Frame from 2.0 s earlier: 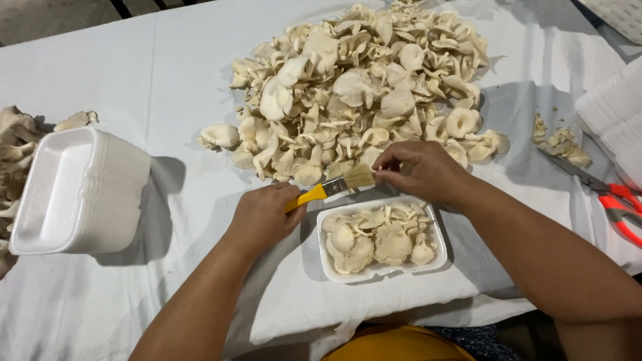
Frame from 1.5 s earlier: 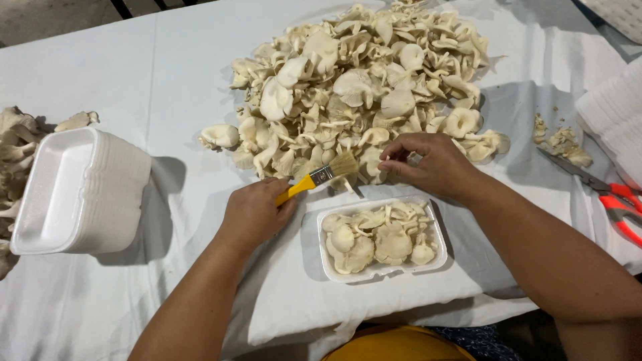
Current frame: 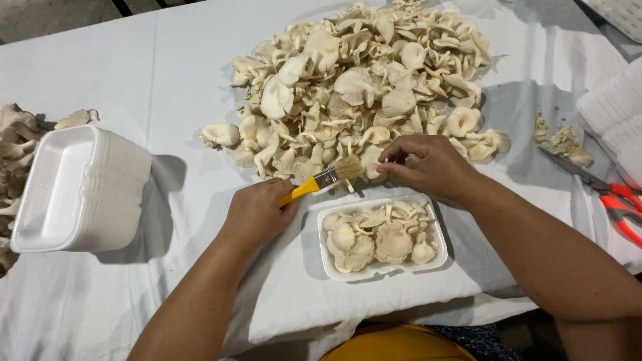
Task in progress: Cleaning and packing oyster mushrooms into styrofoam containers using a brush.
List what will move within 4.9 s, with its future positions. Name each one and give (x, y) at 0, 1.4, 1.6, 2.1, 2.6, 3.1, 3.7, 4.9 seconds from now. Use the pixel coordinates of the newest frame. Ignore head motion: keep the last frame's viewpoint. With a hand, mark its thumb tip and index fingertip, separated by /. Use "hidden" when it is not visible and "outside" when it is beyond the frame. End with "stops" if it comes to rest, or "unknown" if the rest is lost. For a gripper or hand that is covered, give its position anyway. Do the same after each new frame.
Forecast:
small cream oyster mushroom: (372, 162) (368, 229) (366, 229) stops
round-capped oyster mushroom: hidden hidden hidden hidden (452, 58) (440, 66) (449, 67) (373, 166)
right hand: (380, 171)/(382, 164) (370, 230)/(374, 220) (370, 233)/(373, 220) (406, 143)/(406, 135) (452, 62)/(452, 59) (435, 65)/(444, 71) (463, 53)/(464, 59) (389, 168)/(377, 166)

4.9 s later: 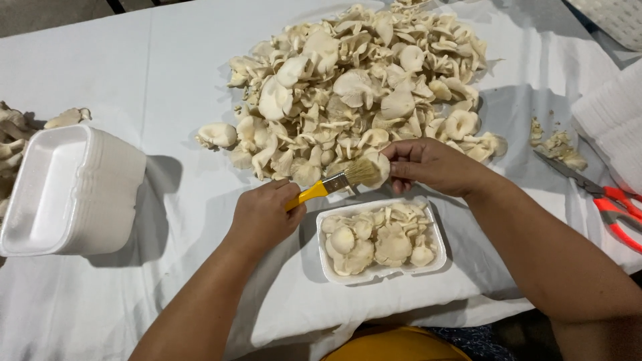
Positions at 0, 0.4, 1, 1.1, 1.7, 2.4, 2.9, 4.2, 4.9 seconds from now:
yellow-handled brush: (326, 187) (323, 184) (320, 185) (318, 183) (320, 183) (317, 180) (319, 182) (314, 177) (321, 180)
round-capped oyster mushroom: (373, 168) (373, 166) (386, 160) (384, 160) (373, 167) (377, 156) (377, 163) (379, 151) (377, 153)
right hand: (389, 170)/(377, 168) (390, 182)/(380, 171) (401, 149)/(393, 151) (398, 151)/(392, 151) (390, 159)/(381, 157) (397, 149)/(388, 144) (395, 152)/(382, 147) (402, 146)/(388, 134) (388, 159)/(379, 142)

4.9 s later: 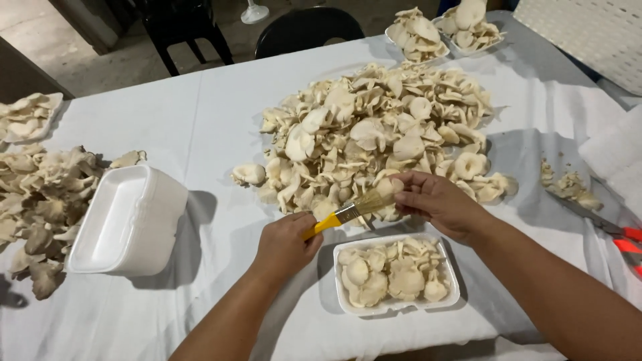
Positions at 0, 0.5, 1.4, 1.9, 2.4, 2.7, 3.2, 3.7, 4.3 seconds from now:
yellow-handled brush: (338, 217) (338, 217) (335, 214) (327, 208) (340, 218) (336, 215) (326, 209) (339, 218) (328, 209)
round-capped oyster mushroom: (388, 193) (381, 199) (378, 194) (382, 182) (375, 199) (378, 195) (379, 193) (375, 200) (381, 189)
left hand: (321, 234)/(313, 233) (318, 232)/(312, 231) (314, 230)/(309, 231) (308, 230)/(306, 220) (316, 233)/(313, 231) (313, 232)/(310, 230) (308, 229)/(306, 222) (315, 232)/(312, 233) (309, 230)/(308, 226)
right hand: (398, 198)/(390, 183) (400, 189)/(389, 189) (408, 204)/(384, 187) (422, 170)/(392, 174) (414, 178)/(381, 189) (416, 175)/(383, 187) (419, 173)/(387, 184) (410, 182)/(379, 189) (420, 174)/(390, 180)

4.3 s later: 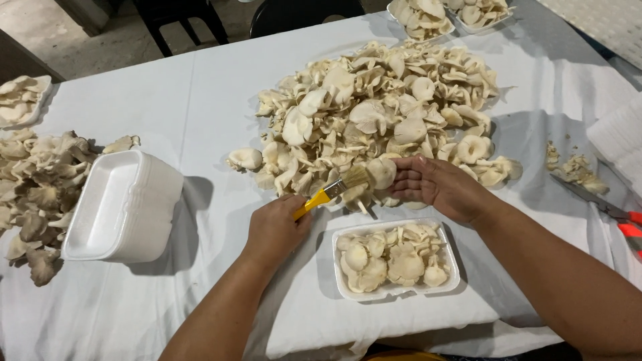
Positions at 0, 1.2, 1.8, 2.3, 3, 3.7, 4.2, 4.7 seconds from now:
yellow-handled brush: (327, 193) (325, 192) (329, 194) (327, 190) (338, 200) (323, 189) (339, 201) (328, 193)
right hand: (422, 156)/(391, 163) (420, 159)/(387, 165) (416, 160)/(384, 169) (416, 160)/(384, 168) (413, 162)/(381, 170) (413, 165)/(381, 173) (413, 164)/(379, 172) (417, 160)/(387, 166)

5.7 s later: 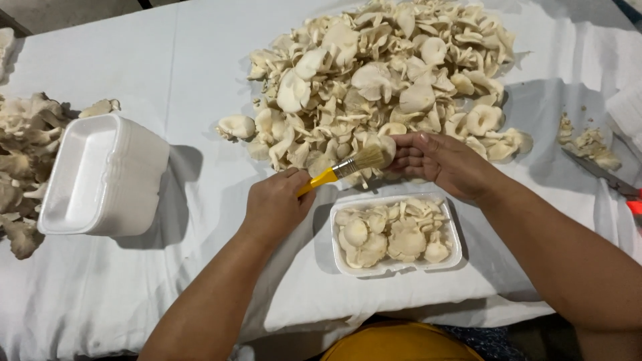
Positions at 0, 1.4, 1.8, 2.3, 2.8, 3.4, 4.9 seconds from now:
round-capped oyster mushroom: (381, 151) (436, 245) (428, 241) stops
small thin-stemmed oyster mushroom: hidden hidden hidden hidden (339, 83) (379, 117) (386, 149)
right hand: (422, 132)/(388, 138) (450, 244)/(438, 228) (445, 242)/(444, 228) (449, 186)/(450, 176) (336, 90)/(343, 83) (396, 116)/(387, 106) (401, 148)/(396, 136)

